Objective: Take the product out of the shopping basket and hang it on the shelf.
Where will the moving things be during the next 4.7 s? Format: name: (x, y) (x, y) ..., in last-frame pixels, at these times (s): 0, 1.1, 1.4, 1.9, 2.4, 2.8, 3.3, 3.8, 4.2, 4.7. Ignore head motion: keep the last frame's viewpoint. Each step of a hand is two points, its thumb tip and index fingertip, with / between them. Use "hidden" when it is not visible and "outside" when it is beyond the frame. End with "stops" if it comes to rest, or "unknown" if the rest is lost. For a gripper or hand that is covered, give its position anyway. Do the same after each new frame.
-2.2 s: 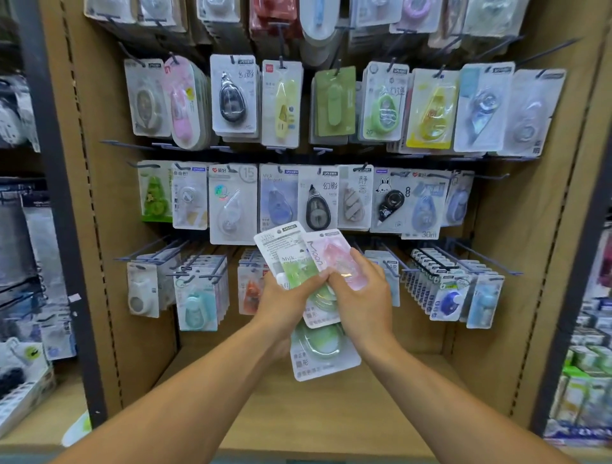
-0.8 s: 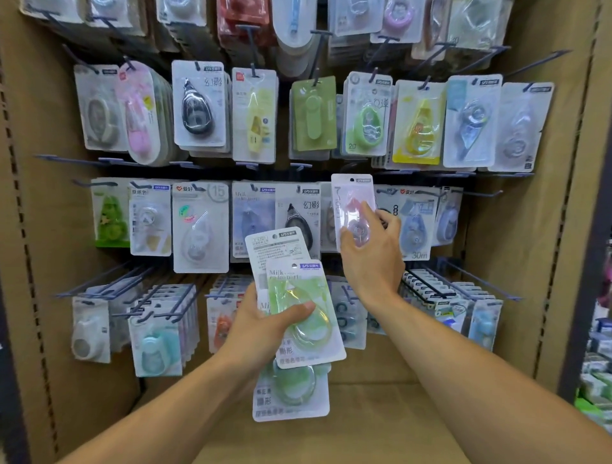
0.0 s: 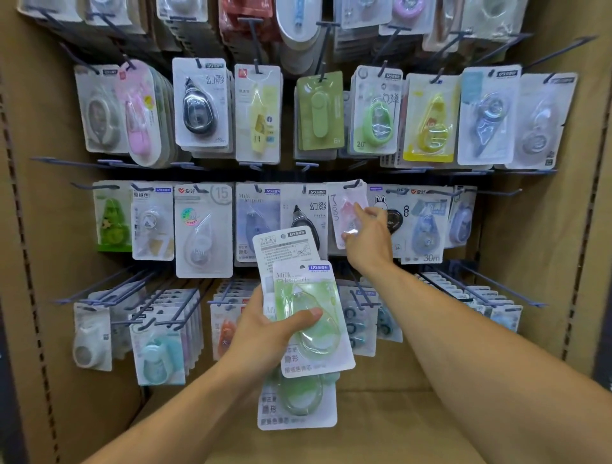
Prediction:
wide blue correction tape pack: (285, 253) (287, 292) (268, 333) (305, 333) (397, 234) (404, 227) (405, 219) (389, 219) (388, 221) (387, 223)
green correction tape pack: (313, 319) (284, 378) (265, 398) (271, 403) (331, 315) (353, 311) (348, 307) (349, 311) (327, 311) (299, 310)
green correction tape pack: (297, 392) (284, 453) outside outside (323, 395) (339, 387) (337, 377) (340, 380) (319, 382) (305, 392)
left hand: (319, 315)/(300, 287) (299, 360)/(290, 349) (272, 362)/(264, 336) (284, 376)/(275, 341) (345, 305)/(318, 283) (365, 304)/(335, 281) (358, 300)/(333, 281) (357, 305)/(334, 286) (335, 304)/(314, 286) (311, 285)/(294, 289)
right hand: (348, 236)/(355, 205) (291, 312)/(291, 305) (274, 364)/(254, 343) (303, 365)/(297, 311) (395, 245)/(418, 215) (403, 241)/(423, 217) (403, 227)/(424, 205) (387, 232)/(406, 207) (388, 232)/(391, 209) (297, 332)/(319, 292)

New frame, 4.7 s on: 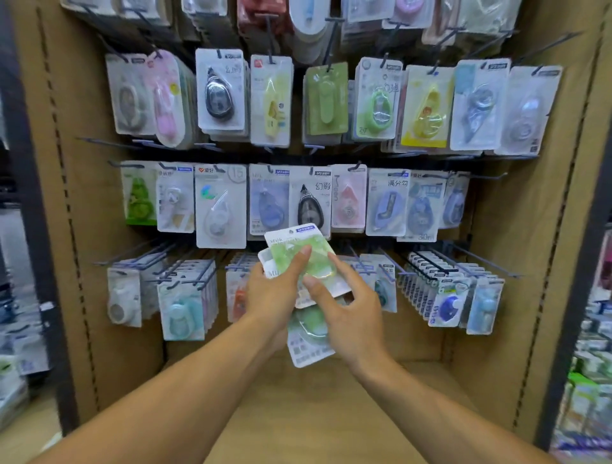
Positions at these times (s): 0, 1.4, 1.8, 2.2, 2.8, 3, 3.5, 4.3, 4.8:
green correction tape pack: (308, 263) (104, 184) (93, 192) (118, 192) (84, 195) (84, 195) (84, 195) hidden hidden
green correction tape pack: (311, 333) (82, 278) (60, 292) (64, 292) (71, 288) (79, 286) (90, 265) (108, 189) (128, 193)
white correction tape pack: hidden (91, 325) (67, 340) (70, 340) (77, 342) (83, 347) (60, 307) (40, 285) (58, 289)
left hand: (317, 246)/(302, 253) (61, 248)/(66, 250) (37, 262)/(40, 262) (46, 260)/(47, 262) (55, 262)/(60, 268) (77, 267)/(77, 271) (68, 274)/(77, 264) (46, 277)/(39, 259) (57, 282)/(57, 268)
right hand: (306, 279)/(323, 254) (110, 209)/(112, 181) (97, 210)/(104, 183) (125, 218)/(129, 196) (27, 309)/(67, 255) (57, 324)/(94, 258) (83, 286)/(109, 255) (98, 211)/(105, 183) (129, 217)/(130, 200)

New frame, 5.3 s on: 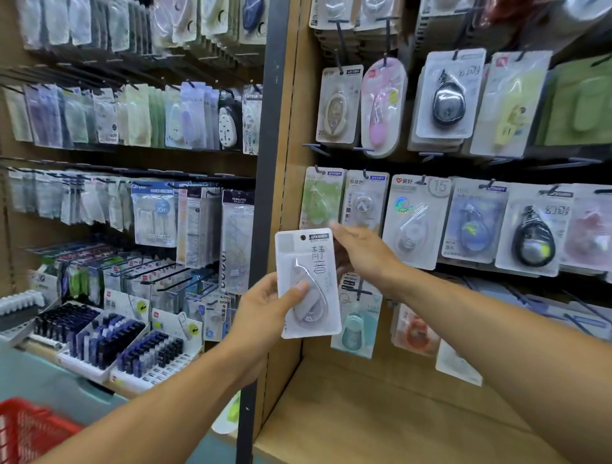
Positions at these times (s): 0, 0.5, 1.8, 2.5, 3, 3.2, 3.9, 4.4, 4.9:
white correction tape pack: (308, 283) (361, 253) (360, 204) hidden hidden hidden hidden hidden hidden
left hand: (305, 282)/(305, 274) (377, 250)/(364, 251) (343, 233)/(336, 224) (336, 337)/(354, 340) outside outside outside outside outside
right hand: (329, 222)/(314, 241) (363, 291)/(373, 238) (360, 233)/(364, 198) (398, 339)/(388, 306) outside outside outside outside outside

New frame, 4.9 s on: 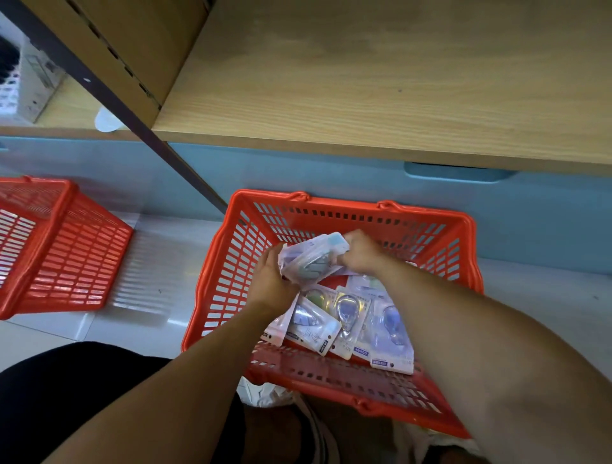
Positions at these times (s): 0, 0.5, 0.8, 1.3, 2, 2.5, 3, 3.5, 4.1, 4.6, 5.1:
small blue correction tape pack: (312, 324) (312, 324) (312, 324) (313, 283) hidden hidden hidden hidden hidden hidden hidden
teal correction tape pack: (314, 258) (303, 276) (267, 264) (259, 248) (122, 108) hidden hidden hidden hidden hidden hidden
wide blue correction tape pack: hidden hidden (288, 277) (285, 272) (218, 254) (71, 119) hidden hidden hidden hidden hidden
left hand: (310, 283)/(285, 248) (312, 300)/(303, 287) (283, 280)/(257, 273) (275, 264)/(251, 260) (180, 126)/(221, 122) unknown
right hand: (333, 262)/(335, 258) (315, 268)/(305, 254) (325, 289)/(333, 290) (321, 268)/(326, 277) outside unknown

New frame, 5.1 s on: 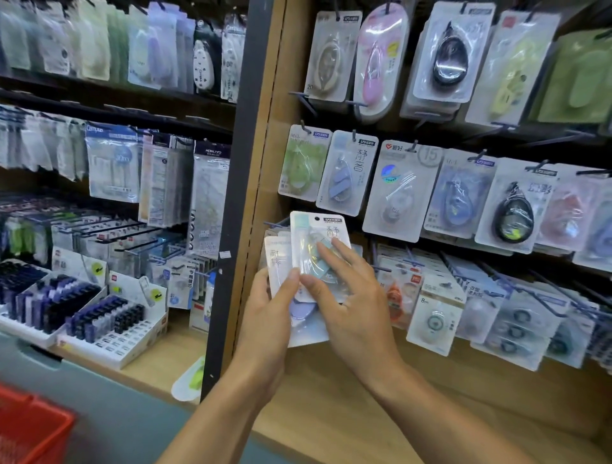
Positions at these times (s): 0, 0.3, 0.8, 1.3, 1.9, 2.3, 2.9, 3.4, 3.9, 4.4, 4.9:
teal correction tape pack: (322, 255) (335, 230) (356, 158) (350, 169) (350, 170) (350, 170) (350, 170) (350, 170) (350, 170) (350, 170) hidden
wide blue correction tape pack: (295, 292) (295, 282) (287, 266) (289, 266) (290, 265) (298, 262) (332, 254) (418, 176) (408, 184) stops
wide blue correction tape pack: hidden hidden (277, 198) (280, 198) (266, 211) (258, 220) (292, 254) (348, 266) (351, 265) (335, 252) (306, 160)
left hand: (297, 271)/(301, 259) (294, 270)/(292, 255) (282, 260)/(276, 245) (284, 262)/(280, 246) (287, 262)/(277, 249) (293, 267)/(279, 255) (303, 271)/(305, 252) (337, 279)/(343, 260) (335, 278)/(343, 261) (323, 268)/(296, 232) (296, 170)/(295, 149)
right hand: (307, 278)/(317, 242) (321, 248)/(330, 211) (341, 177)/(350, 152) (339, 195)/(350, 162) (322, 218)/(325, 194) (287, 297)/(305, 237) (309, 290)/(337, 229) (392, 200)/(425, 165) (389, 213)/(412, 174) (330, 278)/(355, 236) (316, 179)/(325, 142)

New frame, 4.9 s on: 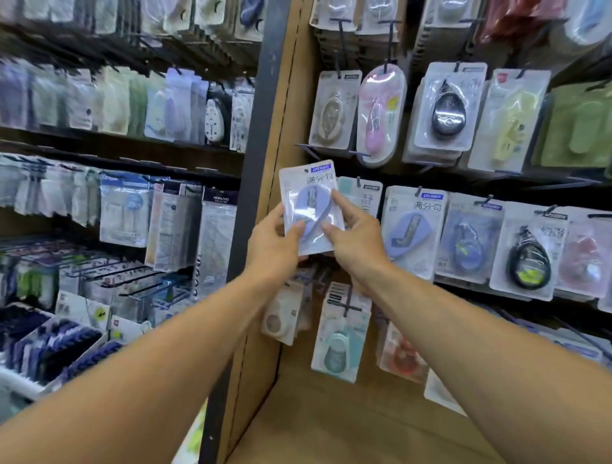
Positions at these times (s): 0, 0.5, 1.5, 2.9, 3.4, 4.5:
left hand: (302, 218)/(301, 198) (294, 232)/(296, 210) (293, 403)/(302, 375) outside outside outside
right hand: (322, 226)/(330, 190) (313, 217)/(326, 195) (347, 359)/(334, 367) outside outside outside

